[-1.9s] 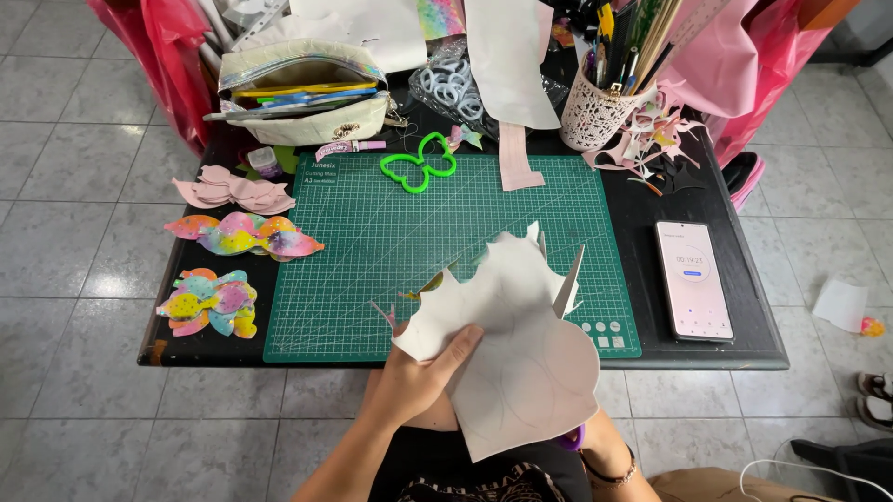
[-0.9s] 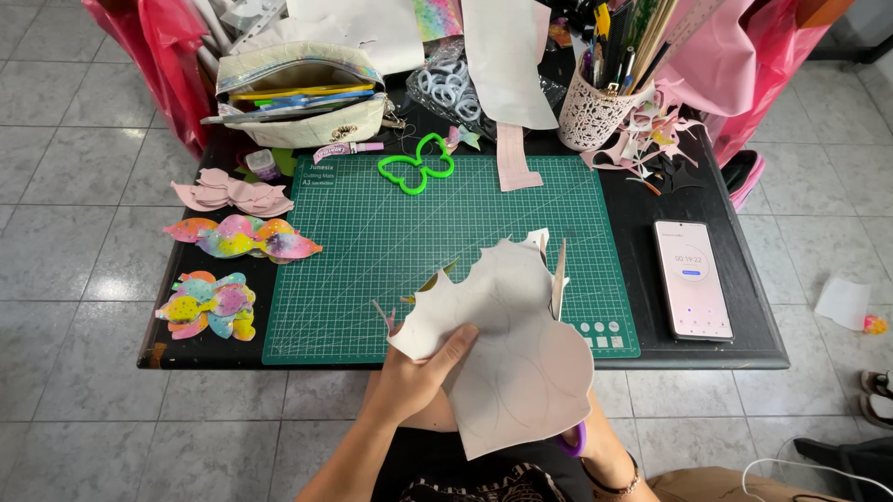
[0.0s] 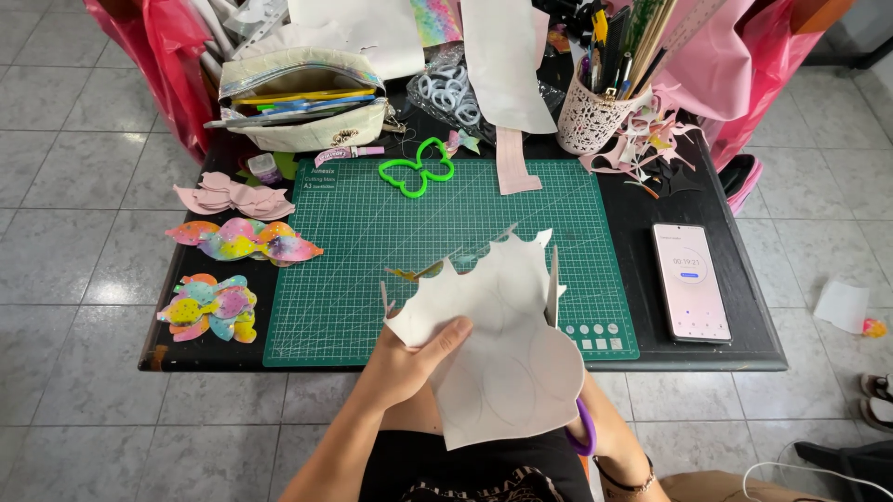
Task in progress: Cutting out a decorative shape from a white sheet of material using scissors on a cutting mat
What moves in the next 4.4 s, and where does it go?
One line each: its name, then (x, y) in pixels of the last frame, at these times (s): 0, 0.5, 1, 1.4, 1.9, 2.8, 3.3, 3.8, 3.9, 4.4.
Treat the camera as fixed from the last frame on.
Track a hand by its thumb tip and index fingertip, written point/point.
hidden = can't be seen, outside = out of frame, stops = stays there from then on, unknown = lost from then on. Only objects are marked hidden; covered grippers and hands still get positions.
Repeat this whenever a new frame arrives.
purple-handled scissors: (554, 321) (554, 327) (556, 335) (555, 341) (553, 345) (532, 348) (541, 353) stops
white sheet with rainbow-patterned reverse: (491, 339) (492, 345) (487, 344) (483, 348) (480, 345) (483, 314) stops
left hand: (465, 328)/(463, 315) (466, 334)/(467, 326) (459, 330)/(465, 326) (460, 330)/(448, 341) (453, 324)/(443, 333) (493, 296)/(479, 257) (501, 285)/(488, 277) (505, 300)/(494, 288) stops
right hand: (550, 443)/(533, 443) (540, 461)/(526, 419) (554, 403)/(542, 374) (539, 395)/(562, 391) (547, 398)/(553, 393) (504, 386)/(532, 385) (512, 387)/(526, 389) (515, 388)/(538, 389) (517, 390)/(535, 391) (518, 387)/(542, 396)

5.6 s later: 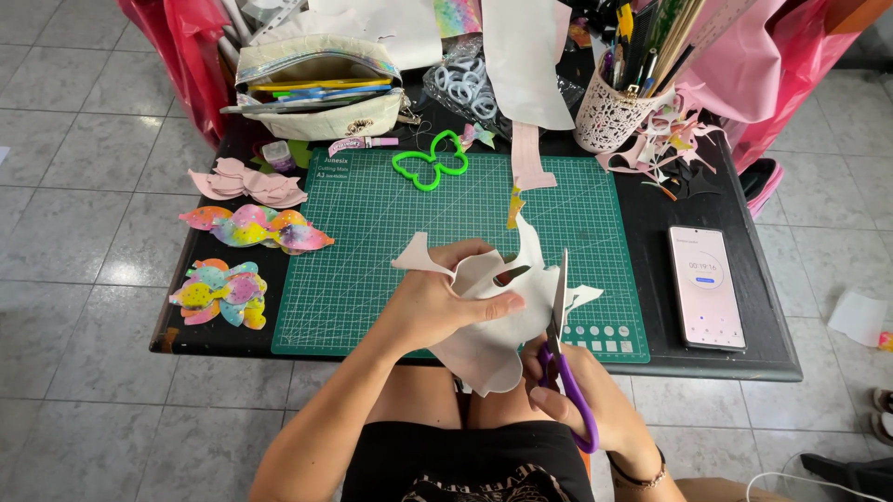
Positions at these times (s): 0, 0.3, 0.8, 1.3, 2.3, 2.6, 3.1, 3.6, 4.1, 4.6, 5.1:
purple-handled scissors: (554, 349) (553, 350) (559, 357) (559, 356) (562, 350) (562, 349) (562, 349) (569, 365) (582, 376) (563, 352) (562, 351)
white sheet with rainbow-patterned reverse: (491, 318) (489, 319) (483, 326) (482, 333) (482, 338) (481, 339) (482, 340) (477, 332) (463, 324) (482, 341) (480, 343)
left hand: (519, 301)/(501, 277) (517, 303)/(505, 285) (516, 304)/(502, 292) (515, 307)/(506, 291) (521, 303)/(512, 290) (520, 304)/(510, 297) (519, 305)/(505, 298) (512, 299)/(498, 265) (493, 283)/(481, 277) (520, 311)/(517, 293) (520, 314)/(519, 292)
right hand: (528, 391)/(549, 388) (530, 391)/(552, 392) (541, 400)/(565, 398) (538, 399)/(564, 396) (546, 394)/(563, 392) (554, 396)/(569, 393) (549, 399)/(563, 390) (560, 413)/(577, 403) (579, 431)/(598, 417) (552, 400)/(569, 390) (550, 397)/(569, 389)

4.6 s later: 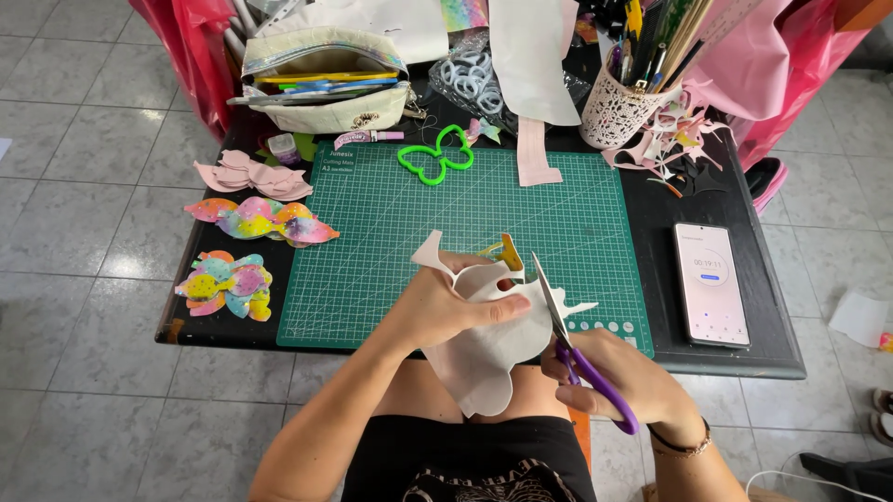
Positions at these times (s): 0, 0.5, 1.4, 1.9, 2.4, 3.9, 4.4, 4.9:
purple-handled scissors: (567, 346) (565, 345) (559, 338) (556, 338) (563, 320) (579, 306) (606, 288) (542, 297)
white sheet with rainbow-patterned reverse: (486, 333) (484, 335) (512, 340) (511, 331) (487, 316) (464, 301) (440, 277) (449, 332)
jagged white and rainbow offcut: hidden hidden hidden hidden hidden (550, 280) (531, 297) (529, 309)
left hand: (524, 303)/(521, 286) (524, 307)/(524, 285) (535, 303)/(517, 303) (532, 294)/(520, 277) (518, 279)/(507, 274) (518, 278)/(491, 261) (480, 240)/(466, 234) (451, 302)/(441, 289)
right hand: (555, 392)/(571, 384) (553, 389)/(572, 382) (524, 367)/(505, 323) (521, 357)/(542, 375) (559, 363)/(565, 365) (566, 355)/(596, 340) (587, 333)/(614, 308) (545, 309)/(550, 301)

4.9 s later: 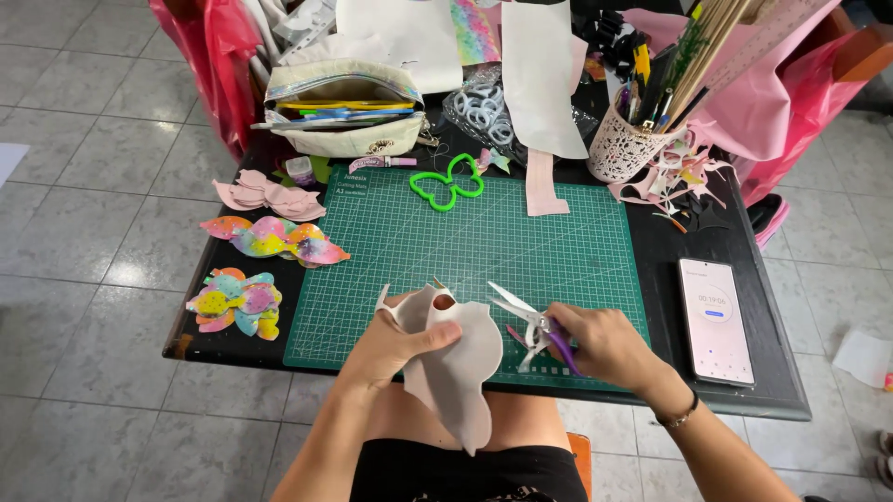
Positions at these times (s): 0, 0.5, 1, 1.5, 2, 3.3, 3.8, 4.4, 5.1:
purple-handled scissors: (546, 326) (803, 215) (733, 186) (613, 324) (620, 331) (665, 390) (663, 397) (664, 406) (590, 316)
white sheet with rainbow-patterned reverse: (453, 360) (485, 353) (496, 342) (496, 308) (487, 323) (485, 337) (485, 334) (484, 336) (482, 350)
jagged white and rainbow offcut: (533, 339) (738, 226) (663, 217) stops
left hand: (457, 329)/(447, 316) (478, 326)/(472, 308) (494, 319)/(488, 306) (496, 362)/(479, 380) (483, 396)/(501, 388) (458, 416)/(496, 393) (454, 422)/(495, 386) (461, 416)/(497, 389) (524, 312)/(541, 262)
right hand: (548, 338)/(553, 331) (746, 243)/(771, 228) (693, 214)/(735, 218) (589, 353)/(593, 353) (582, 372)/(589, 361) (597, 409)/(626, 406) (596, 411)/(625, 414) (594, 414)/(624, 417) (554, 366)/(581, 349)

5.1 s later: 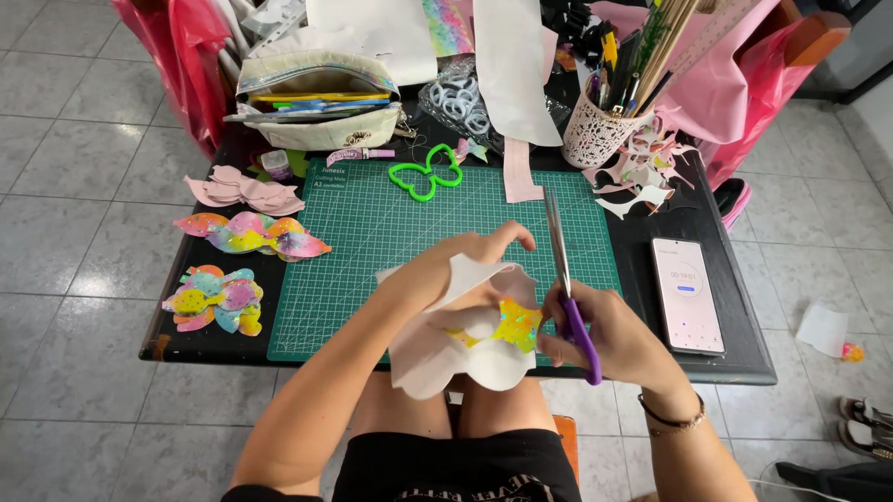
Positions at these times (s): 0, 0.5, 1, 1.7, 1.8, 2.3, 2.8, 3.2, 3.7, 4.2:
purple-handled scissors: (568, 296) (585, 277) (583, 300) (515, 380) (515, 380) (517, 385) (522, 391) (525, 394) (539, 395) (538, 393)
white sheet with rainbow-patterned reverse: (465, 335) (498, 281) (506, 278) (509, 282) (507, 285) (512, 295) (515, 299) (515, 301) (526, 299) (525, 292)
left hand: (505, 295)/(519, 246) (467, 236)/(459, 239) (503, 304)/(502, 294) (494, 324)/(495, 328) (496, 327)/(495, 330) (504, 336)/(500, 341) (507, 341)/(505, 342) (508, 342)/(504, 346) (509, 324)/(501, 330) (509, 336)/(491, 351)
right hand: (536, 346)/(561, 327) (545, 289)/(566, 292) (536, 307)/(555, 311) (506, 413)/(516, 428) (505, 410)/(517, 425) (507, 420)/(518, 427) (509, 422)/(522, 435) (511, 425)/(525, 439) (526, 428)/(529, 445) (535, 430)/(516, 429)

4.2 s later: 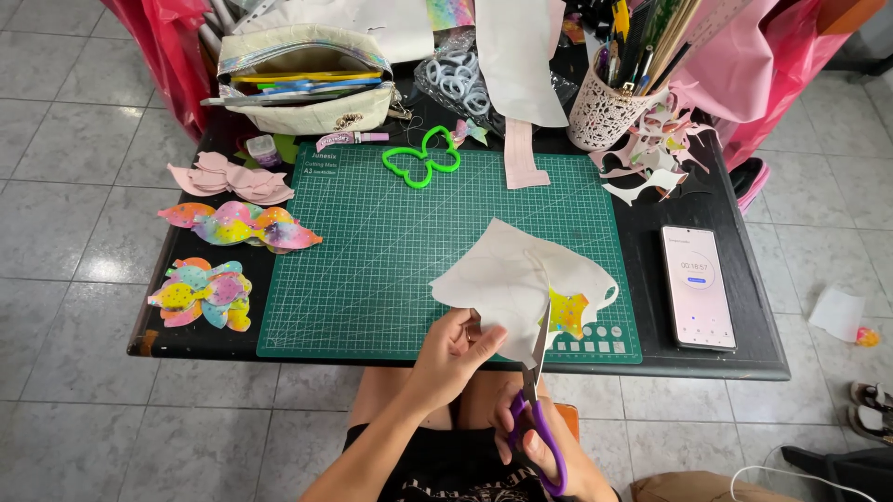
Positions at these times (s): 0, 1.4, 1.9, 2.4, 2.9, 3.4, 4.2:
white sheet with rainbow-patterned reverse: (520, 286) (530, 281) (524, 278) (528, 275) (526, 280) (528, 289) (526, 308)
left hand: (503, 332)/(484, 347) (512, 330)/(496, 292) (514, 336)/(491, 297) (521, 341)/(496, 294) (519, 343)/(481, 329) (520, 349)/(498, 306) (512, 349)/(504, 310)
right hand: (527, 435)/(509, 429) (524, 431)/(521, 432) (531, 432)/(524, 430) (528, 435)/(521, 431) (527, 429)/(524, 428) (533, 431)/(527, 429) (529, 438)/(524, 442)

